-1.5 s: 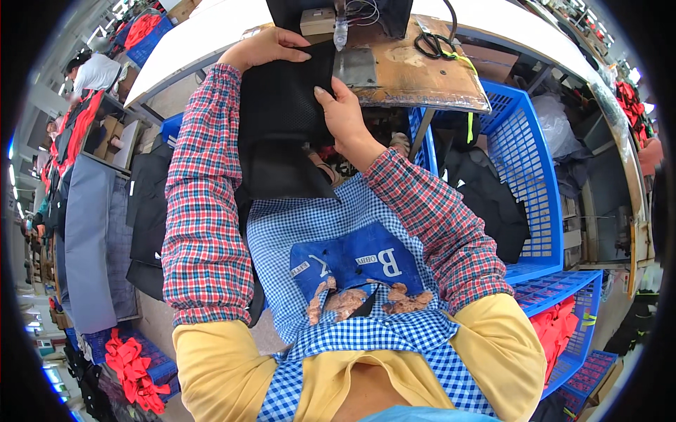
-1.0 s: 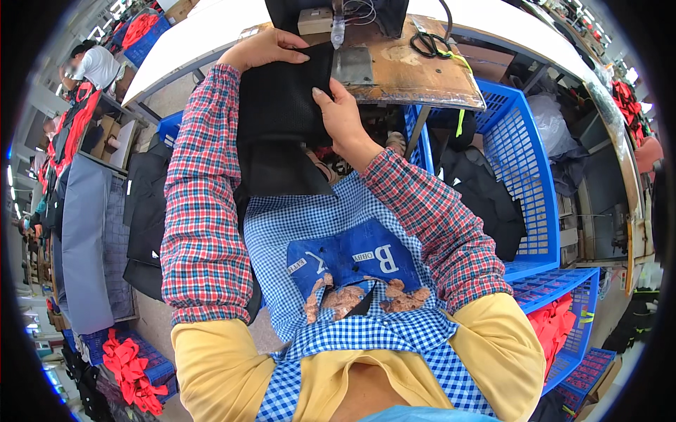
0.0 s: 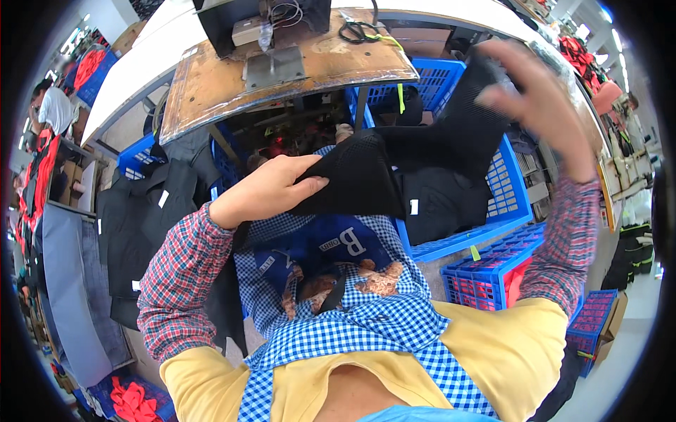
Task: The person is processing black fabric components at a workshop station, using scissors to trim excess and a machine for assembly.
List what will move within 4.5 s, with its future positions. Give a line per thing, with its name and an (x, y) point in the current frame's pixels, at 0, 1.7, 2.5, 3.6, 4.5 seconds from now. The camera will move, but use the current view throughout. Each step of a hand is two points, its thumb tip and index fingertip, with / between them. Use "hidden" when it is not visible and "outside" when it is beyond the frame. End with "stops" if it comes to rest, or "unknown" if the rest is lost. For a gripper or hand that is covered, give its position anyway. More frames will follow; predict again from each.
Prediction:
black-handled scissors: (356, 31) hidden hidden (368, 37) (330, 165)
black fabric panel: (449, 137) (349, 100) (339, 88) (431, 181) (431, 181)
black fabric panel: (349, 179) (233, 118) (232, 104) (266, 166) (284, 185)
left hand: (325, 182)/(332, 170) (235, 65)/(224, 75) (232, 51)/(220, 62) (241, 127)/(228, 147) (270, 147)/(253, 163)
right hand: (490, 93)/(490, 49) (311, 45)/(322, 48) (305, 29)/(314, 35) (368, 41)/(378, 35) (321, 175)/(324, 170)

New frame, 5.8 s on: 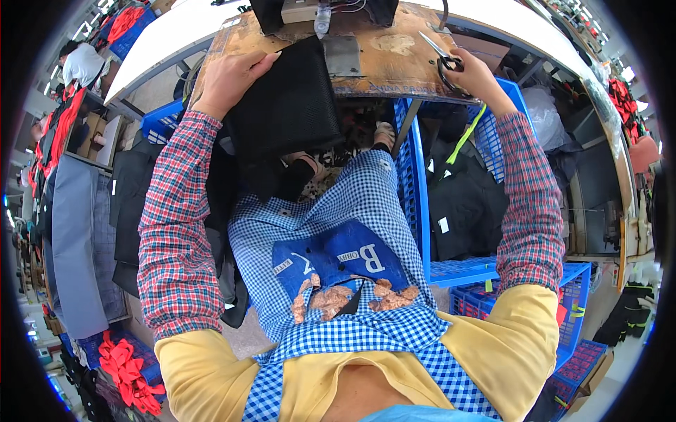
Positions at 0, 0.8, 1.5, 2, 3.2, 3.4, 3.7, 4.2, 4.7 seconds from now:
black-handled scissors: (447, 61) (429, 35) stops
black fabric panel: (285, 105) (364, 131) (459, 247) (485, 165) (404, 203) (401, 178) (399, 146) (400, 134) (401, 131)
black fabric panel: hidden hidden (352, 299) (362, 279) (264, 174) (259, 141) (261, 107) (263, 95) (267, 87)
left hand: (274, 60)/(264, 61) (282, 131)/(280, 113) (447, 235)/(433, 231) (439, 219)/(443, 206) (313, 116)/(298, 108) (310, 86)/(301, 81) (310, 64)/(305, 65) (307, 51)/(304, 53) (308, 45)/(306, 46)
right hand: (444, 70)/(450, 52) (371, 107)/(371, 104) (482, 227)/(469, 181) (423, 273)/(426, 251) (350, 115)/(377, 96) (342, 92)/(371, 74) (337, 68)/(358, 59) (335, 55)/(358, 48) (338, 52)/(359, 41)

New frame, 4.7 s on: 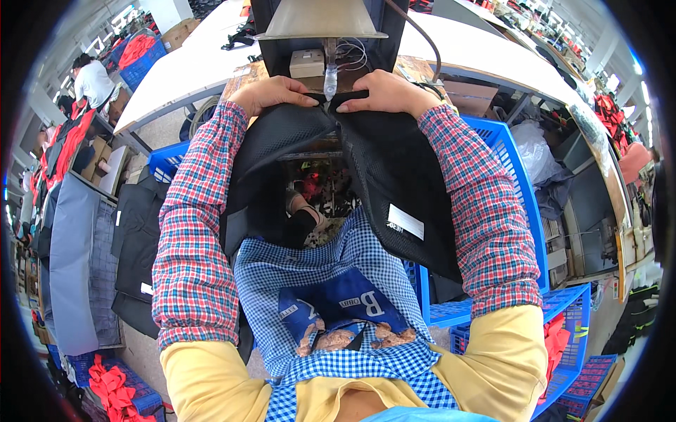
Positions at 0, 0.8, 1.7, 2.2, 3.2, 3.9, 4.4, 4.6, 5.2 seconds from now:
black-handled scissors: (427, 88) (427, 88) (427, 88) (427, 88) (419, 91) (422, 164) (414, 168) (416, 166) (430, 160)
black fabric panel: (399, 185) (383, 186) (407, 205) (417, 207) (411, 226) (420, 232) stops
black fabric panel: (277, 142) (271, 145) (273, 159) (264, 204) (334, 292) (336, 291) (336, 286) (337, 286) (341, 284)
left hand: (315, 104)/(312, 104) (294, 99)/(296, 88) (310, 111)/(308, 108) (318, 123)/(315, 151) (388, 223)/(390, 213) (387, 224)/(390, 217) (388, 222)/(389, 218) stops
right hand: (342, 111)/(361, 100) (347, 112)/(366, 100) (393, 132)/(411, 119) (428, 139)/(438, 131) (414, 93)/(427, 87) (440, 181)/(409, 134) (436, 165)/(400, 138) (438, 162)/(410, 139) (439, 167)/(425, 136)

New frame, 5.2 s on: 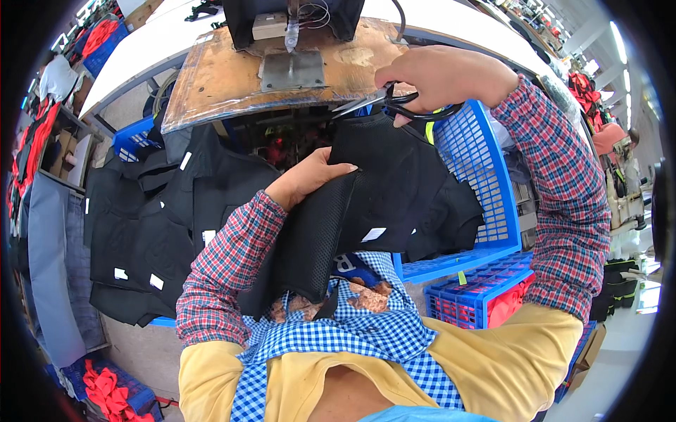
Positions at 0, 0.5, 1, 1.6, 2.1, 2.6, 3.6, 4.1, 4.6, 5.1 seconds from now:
black-handled scissors: (391, 102) (388, 49) (384, 54) stops
black fabric panel: (389, 179) (385, 174) (377, 180) (362, 166) (352, 133) (352, 137) (461, 239) (461, 239) hidden hidden
black fabric panel: (308, 237) (307, 240) (307, 240) (277, 203) (245, 161) (247, 168) (359, 201) (373, 226) (388, 230) (359, 185)
black fabric panel: hidden hidden hidden hidden hidden hidden hidden (273, 244) (285, 231) (224, 173)
left hand: (355, 168)/(355, 164) (352, 167)/(353, 162) (350, 169)/(350, 163) (332, 128)/(337, 125) (311, 78)/(312, 81) (306, 85)/(304, 87) (295, 149)/(287, 123) (371, 173)/(357, 171) (336, 161)/(340, 153) (283, 110)/(274, 99)
right hand: (401, 111)/(386, 82) (392, 60)/(393, 43) (332, 138)/(361, 129) (342, 94)/(345, 92) (309, 52)/(313, 57) (304, 56)/(308, 59) (461, 135)/(445, 110) (400, 180)/(403, 139) (373, 144)/(388, 136) (319, 115)/(347, 99)

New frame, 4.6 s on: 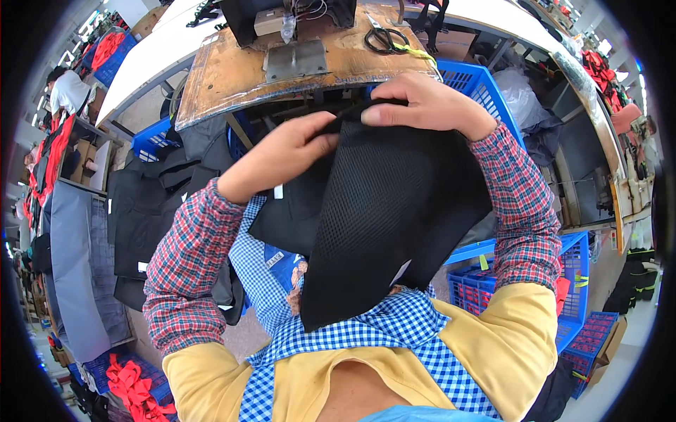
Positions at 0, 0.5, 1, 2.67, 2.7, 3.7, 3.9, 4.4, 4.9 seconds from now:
black fabric panel: (391, 206) (361, 163) (333, 125) (464, 190) (464, 190) (464, 190) (464, 190) (464, 190) hidden
black fabric panel: (290, 211) (236, 164) (235, 141) (266, 143) (269, 143) (355, 184) (353, 184) (359, 139) (331, 131)
left hand: (336, 140)/(341, 133) (283, 97)/(277, 88) (278, 65)/(274, 61) (277, 61)/(270, 55) (279, 65)/(271, 58) (365, 122)/(337, 118) (357, 115)/(344, 111) (304, 110)/(299, 80) (287, 101)/(280, 77)
right hand: (369, 120)/(388, 113) (319, 98)/(348, 81) (301, 61)/(325, 58) (434, 71)/(438, 67) (422, 80)/(423, 74) (426, 125)/(430, 88) (372, 118)/(372, 106) (332, 49)/(337, 50) (310, 47)/(319, 47)

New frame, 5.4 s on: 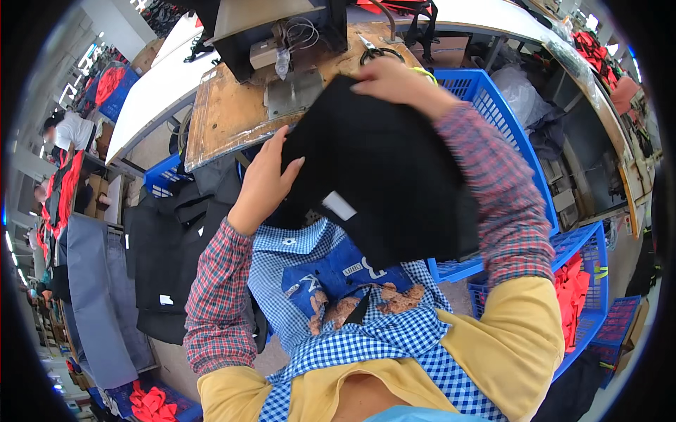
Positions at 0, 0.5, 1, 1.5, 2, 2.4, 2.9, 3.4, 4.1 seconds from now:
black fabric panel: (380, 174) (465, 184) stops
black fabric panel: hidden (205, 276) (205, 276) (204, 281) (196, 276) (294, 265) (257, 190) (240, 146) (245, 144)
left hand: (299, 162)/(285, 128) (252, 236)/(247, 237) (233, 248)/(230, 245) (227, 257)/(221, 256) (237, 280)/(227, 264) (308, 253)/(291, 230) (231, 155)/(226, 156) (221, 98)/(219, 102) (225, 97)/(222, 101)
right hand: (354, 89)/(361, 80) (400, 82)/(394, 65) (363, 158)/(349, 157) (363, 181)/(356, 177) (303, 177)/(295, 210) (336, 214)/(330, 207) (285, 152)/(277, 142) (264, 113)/(260, 108) (268, 114)/(264, 109)

